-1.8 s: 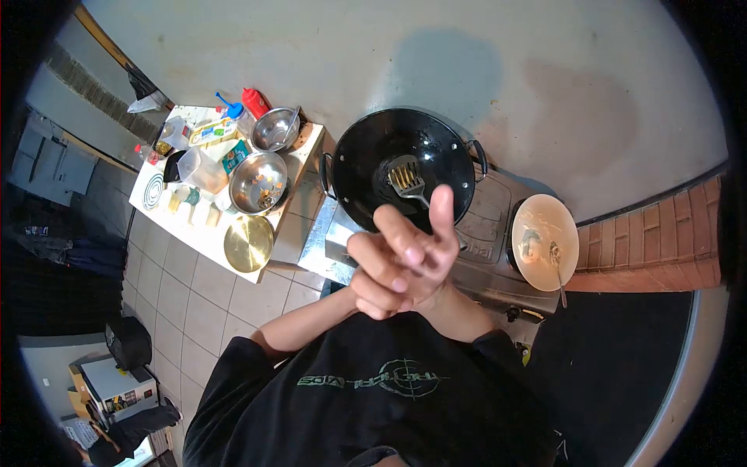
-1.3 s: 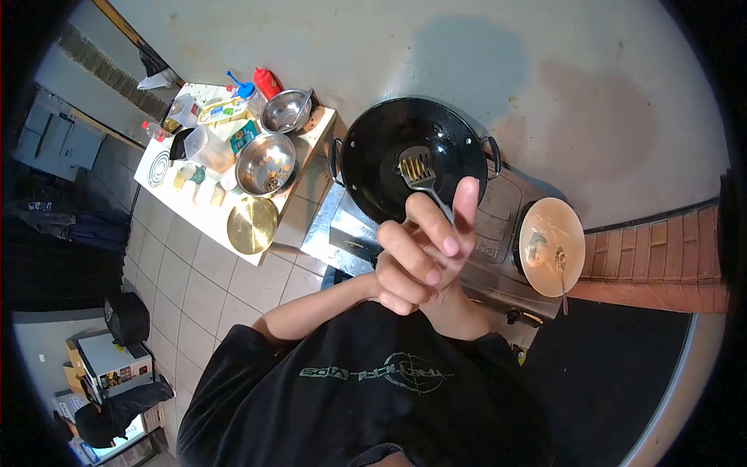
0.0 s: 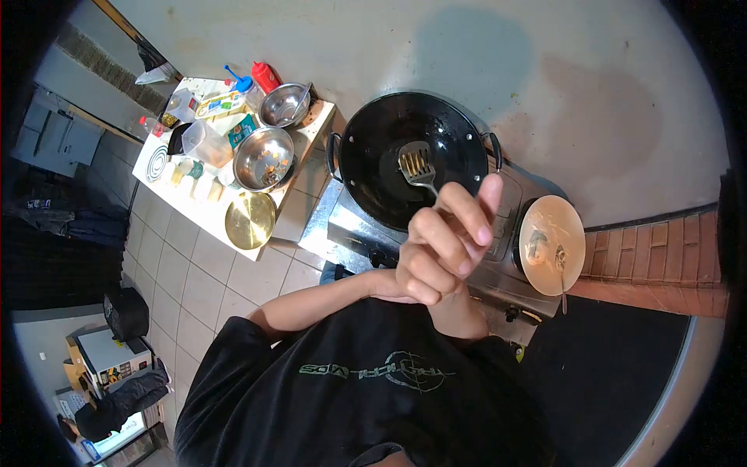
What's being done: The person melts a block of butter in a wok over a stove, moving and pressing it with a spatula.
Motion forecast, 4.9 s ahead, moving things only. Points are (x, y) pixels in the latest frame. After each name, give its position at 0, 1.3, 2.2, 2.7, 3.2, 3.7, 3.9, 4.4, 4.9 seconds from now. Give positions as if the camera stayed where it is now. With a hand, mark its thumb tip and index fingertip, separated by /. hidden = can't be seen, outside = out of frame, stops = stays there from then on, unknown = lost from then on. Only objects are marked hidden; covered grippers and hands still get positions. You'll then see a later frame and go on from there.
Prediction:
slotted spatula with gray handle: (432, 189) (435, 192) (442, 148) (438, 177) (438, 174) (443, 180) (438, 169) (428, 178) (440, 190)
yellow block of butter: (413, 162) (413, 162) (397, 157) (403, 158) (403, 158) (403, 158) (403, 158) (409, 157) (414, 165)
right hand: (495, 173)/(489, 238) (459, 230)/(472, 217) (465, 130)/(469, 132) (446, 142)/(453, 145) (447, 152)/(454, 154) (444, 152)/(455, 152) (451, 143)/(459, 145) (437, 198)/(444, 193) (476, 216)/(477, 208)

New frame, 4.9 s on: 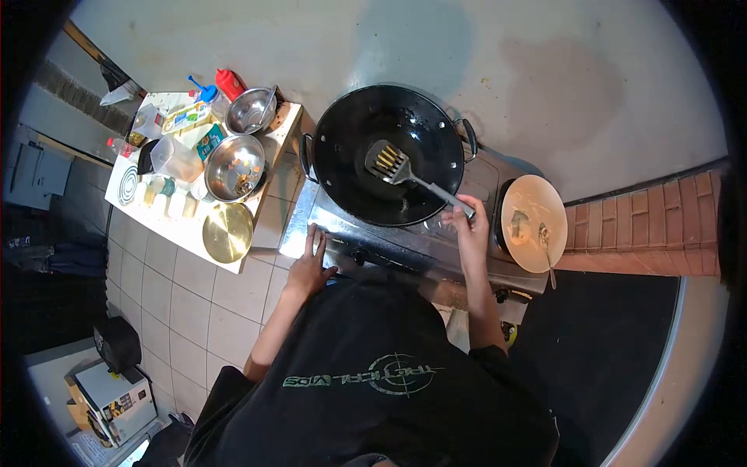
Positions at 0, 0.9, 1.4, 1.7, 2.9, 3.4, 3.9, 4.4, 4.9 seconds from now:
slotted spatula with gray handle: (418, 181) (417, 182) (417, 182) (416, 183) (398, 159) (402, 170) (422, 168) (419, 159) (415, 162)
right hand: (457, 203)/(457, 195) (369, 234)/(363, 223) (417, 213)/(420, 195) (468, 212)/(478, 202) (416, 151)/(414, 150) (419, 180)/(409, 169) (430, 150)/(443, 147) (427, 143)/(439, 141) (423, 146)/(435, 147)

